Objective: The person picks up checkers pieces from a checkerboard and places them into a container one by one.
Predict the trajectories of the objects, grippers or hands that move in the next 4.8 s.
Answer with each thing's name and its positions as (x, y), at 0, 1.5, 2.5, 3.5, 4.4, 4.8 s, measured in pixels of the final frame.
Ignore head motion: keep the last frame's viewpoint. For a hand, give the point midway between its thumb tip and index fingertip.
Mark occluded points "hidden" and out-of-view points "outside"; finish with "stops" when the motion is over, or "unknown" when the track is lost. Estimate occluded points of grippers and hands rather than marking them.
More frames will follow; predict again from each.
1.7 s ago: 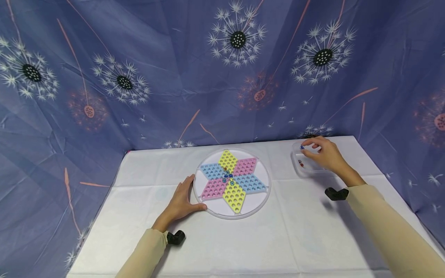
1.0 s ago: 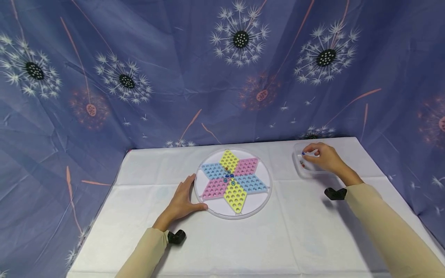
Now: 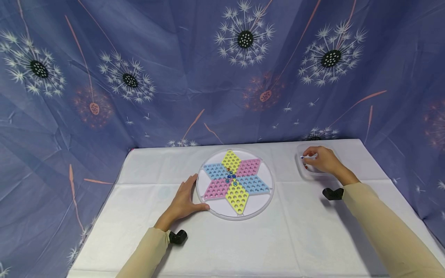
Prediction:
right hand: (307, 159) (303, 147) (291, 145) (255, 155) (237, 176) (237, 183)

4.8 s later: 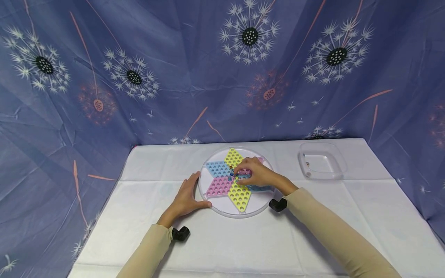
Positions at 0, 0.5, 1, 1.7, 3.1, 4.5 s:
light blue marble: (237, 182) (237, 182) (237, 181) (237, 179) (237, 157) (274, 147)
right hand: (240, 181) (241, 183) (241, 184) (242, 182) (242, 158) (279, 150)

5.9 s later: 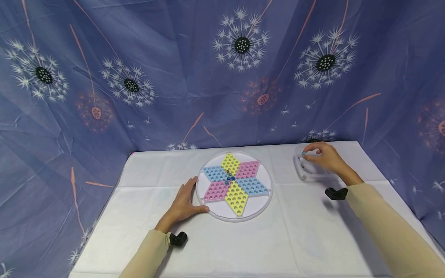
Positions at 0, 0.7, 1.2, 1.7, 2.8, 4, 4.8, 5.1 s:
light blue marble: (303, 154) (302, 158) (300, 158) (302, 165) stops
right hand: (307, 154) (306, 159) (306, 159) (306, 157) (303, 150) (279, 151) (243, 166) (237, 171)

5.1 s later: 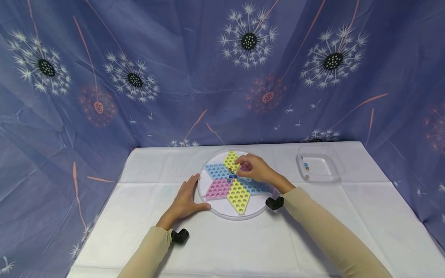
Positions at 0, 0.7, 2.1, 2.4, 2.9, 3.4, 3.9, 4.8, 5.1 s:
dark blue marble: (236, 176) (235, 176) (236, 174) (236, 170) (237, 158) (237, 156) (242, 154) (272, 145) (284, 143)
right hand: (240, 170) (239, 177) (241, 178) (241, 173) (240, 160) (240, 158) (245, 157) (276, 147) (288, 144)

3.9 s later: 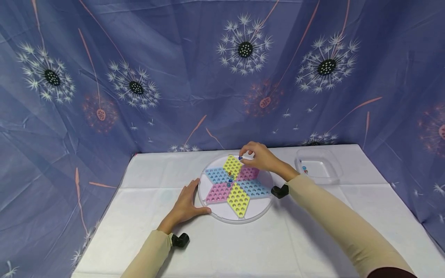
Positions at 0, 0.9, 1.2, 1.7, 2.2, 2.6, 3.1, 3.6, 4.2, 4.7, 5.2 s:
dark blue marble: (241, 158) (269, 148) (281, 146) (305, 144) (316, 148) (315, 151) (309, 157) (308, 158) (309, 172) stops
right hand: (244, 160) (274, 151) (286, 147) (309, 146) (320, 149) (318, 152) (312, 158) (310, 159) (310, 156) (310, 156) (309, 151)

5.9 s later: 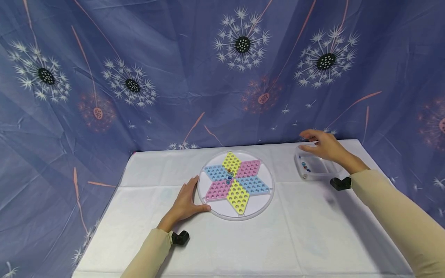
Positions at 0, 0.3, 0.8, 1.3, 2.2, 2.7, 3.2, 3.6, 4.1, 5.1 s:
right hand: (304, 142) (301, 142) (290, 142) (269, 146) (241, 159) (236, 170) (235, 175) (235, 176) (235, 176) (237, 168)

